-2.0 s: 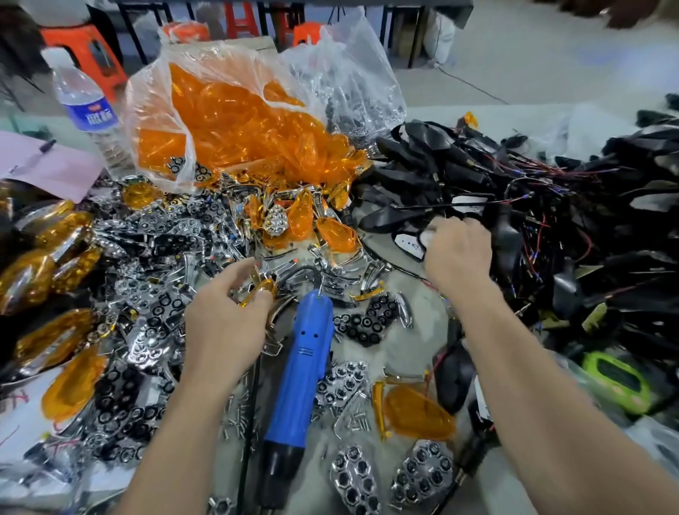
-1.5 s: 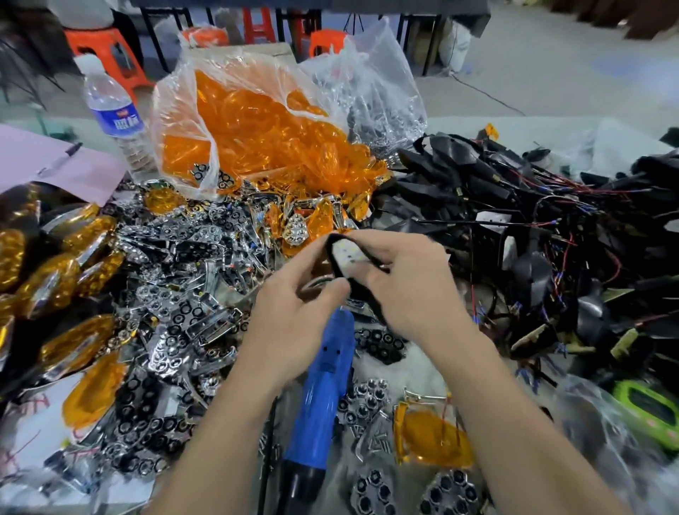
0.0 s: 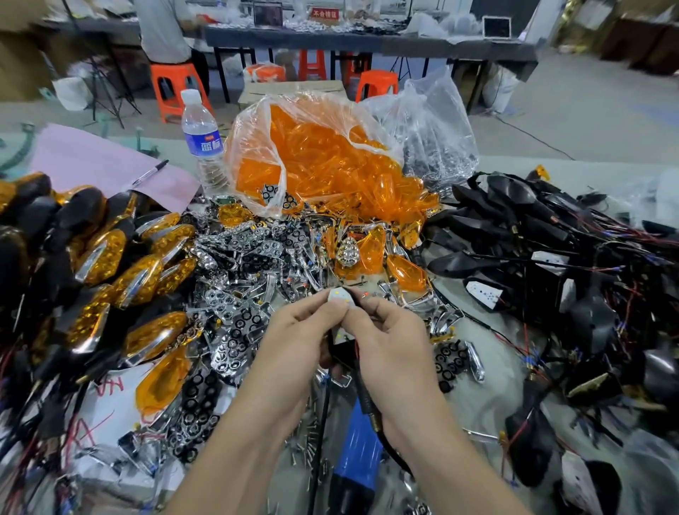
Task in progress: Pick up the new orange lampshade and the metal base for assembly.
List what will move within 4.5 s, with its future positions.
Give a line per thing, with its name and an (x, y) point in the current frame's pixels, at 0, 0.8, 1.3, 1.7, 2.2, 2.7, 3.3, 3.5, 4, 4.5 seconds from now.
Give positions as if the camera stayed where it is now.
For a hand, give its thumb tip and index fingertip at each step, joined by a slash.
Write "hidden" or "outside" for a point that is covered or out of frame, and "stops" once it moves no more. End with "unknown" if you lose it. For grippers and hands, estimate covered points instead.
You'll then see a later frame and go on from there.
black lamp housing with cable: (342, 324) (253, 334) (248, 332) (255, 332) (295, 354) (307, 360) (307, 359) (309, 356) (320, 360) (285, 363)
chrome reflector insert: hidden hidden hidden (278, 282) (312, 328) (306, 343) (303, 345) (304, 340) (316, 343) (278, 350)
left hand: (345, 299)/(366, 296) (251, 315)/(270, 299) (241, 307)/(263, 303) (250, 311)/(271, 303) (300, 315)/(314, 298) (309, 319)/(322, 304) (306, 319)/(317, 309) (301, 310)/(310, 299) (309, 321)/(330, 316) (275, 336)/(285, 314)
right hand: (338, 302)/(328, 305) (312, 298)/(305, 304) (268, 264)/(261, 249) (288, 278)/(273, 267) (311, 341)/(320, 315) (309, 348)/(313, 322) (305, 340)/(318, 341) (301, 354)/(302, 350) (318, 358)/(308, 358) (362, 307)/(367, 333)

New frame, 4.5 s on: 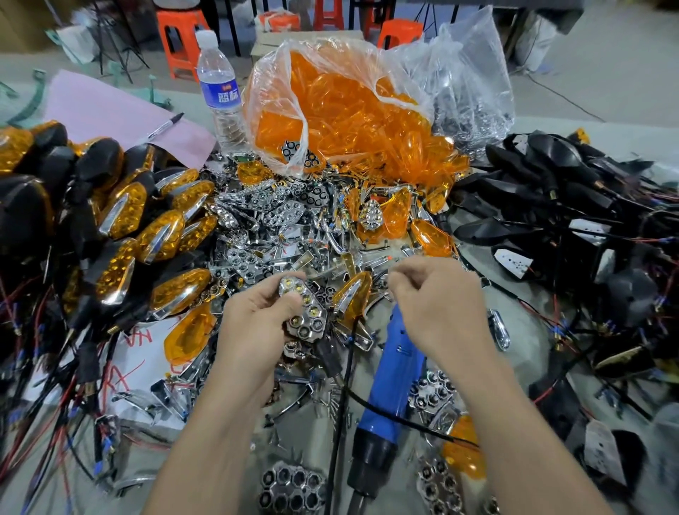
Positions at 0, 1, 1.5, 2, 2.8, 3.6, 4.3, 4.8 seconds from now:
black lamp housing with cable: (310, 322) (322, 310) (331, 322) (329, 321) (326, 322) (334, 323) (334, 322) (356, 319)
chrome reflector insert: (302, 309) (308, 282) (319, 312) (325, 311) (318, 306) hidden hidden hidden
orange lampshade: (351, 296) (330, 296) (341, 298) (388, 322) (346, 321) (343, 314) stops
left hand: (299, 295)/(311, 273) (316, 281)/(327, 258) (315, 285)/(325, 262) (316, 295)/(326, 264) (322, 301)/(330, 275) (332, 321)/(341, 270) (350, 321)/(335, 274) (334, 300)/(340, 283)
right hand: (389, 269)/(392, 296) (321, 314)/(325, 294) (329, 324)/(329, 309) (383, 309)/(359, 300) (335, 355)/(326, 291) (329, 347)/(334, 278) (336, 348)/(335, 283) (342, 336)/(348, 280)

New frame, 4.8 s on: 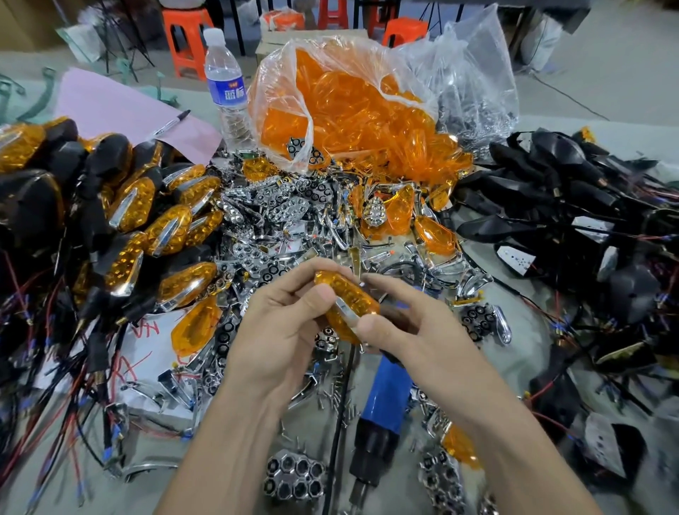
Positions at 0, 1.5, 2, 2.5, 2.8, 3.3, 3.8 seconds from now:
black lamp housing with cable: (361, 310) (393, 263) (393, 279) (378, 275) (377, 273) (376, 274) (370, 285)
orange lampshade: (347, 304) (420, 266) (399, 296) (382, 296) (379, 293) (377, 296) (371, 321)
left hand: (339, 291)/(345, 275) (409, 302)/(403, 241) (360, 292)/(342, 210) (364, 269)/(386, 265) (365, 260)/(400, 262) (367, 272)/(397, 266) (353, 273)/(385, 269)
right hand: (346, 326)/(353, 273) (422, 278)/(394, 258) (370, 320)/(379, 276) (356, 312)/(367, 267) (351, 311)/(355, 268) (351, 308)/(355, 266) (371, 309)/(361, 273)

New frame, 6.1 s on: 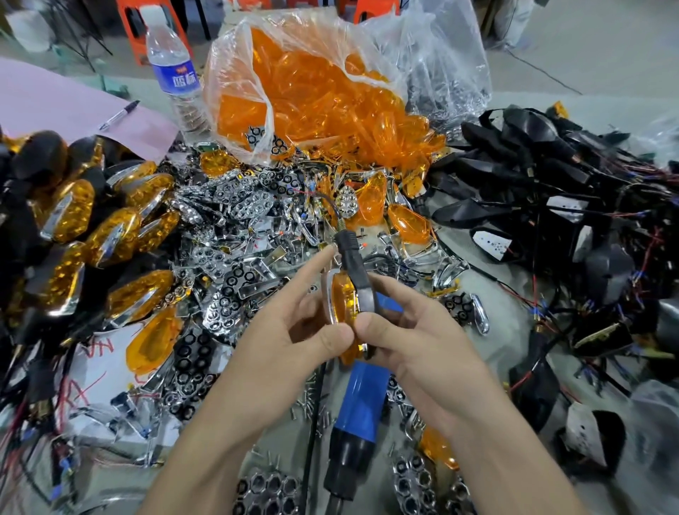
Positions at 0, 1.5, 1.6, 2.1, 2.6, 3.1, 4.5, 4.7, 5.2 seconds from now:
black lamp housing with cable: (361, 292) (309, 298) (310, 293) (336, 316) (342, 350) (344, 345) (300, 328) (295, 333) (206, 351)
orange lampshade: (343, 313) (338, 201) stops
orange lampshade with chrome strip: hidden (305, 292) (310, 285) (335, 309) (341, 337) (341, 333) (274, 327) (271, 336) hidden
left hand: (351, 330)/(338, 250) (295, 305)/(315, 258) (288, 284)/(299, 258) (341, 282)/(346, 276) (342, 286)/(378, 297) (351, 265)/(373, 292) (318, 361)/(309, 290) (312, 370)/(327, 301) (250, 365)/(250, 337)
right hand: (344, 323)/(341, 282) (313, 297)/(298, 271) (312, 291)/(302, 272) (295, 328)/(299, 298) (319, 346)/(317, 307) (327, 310)/(319, 326) (346, 338)/(316, 294) (293, 338)/(273, 286) (258, 314)/(246, 302)

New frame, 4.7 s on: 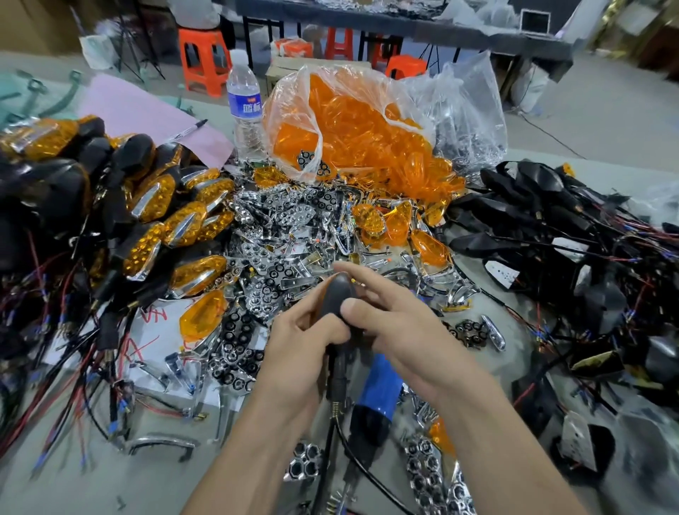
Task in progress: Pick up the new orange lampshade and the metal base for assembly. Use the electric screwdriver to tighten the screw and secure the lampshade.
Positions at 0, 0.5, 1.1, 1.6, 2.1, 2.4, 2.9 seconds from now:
black lamp housing with cable: (338, 308) (262, 316) (263, 323) (302, 286) (315, 291) (312, 297) (315, 303)
small silver screw: hidden hidden hidden (327, 314) (335, 299) (333, 291) hidden
left hand: (349, 341)/(365, 287) (297, 332)/(297, 311) (293, 338)/(287, 334) (325, 302)/(320, 291) (336, 312)/(325, 304) (337, 318)/(322, 308) (339, 328)/(342, 313)
right hand: (338, 310)/(326, 268) (304, 294)/(294, 284) (330, 378)/(332, 382) (338, 317)/(332, 333) (340, 288)/(339, 311) (336, 290)/(340, 317) (329, 287)/(353, 330)

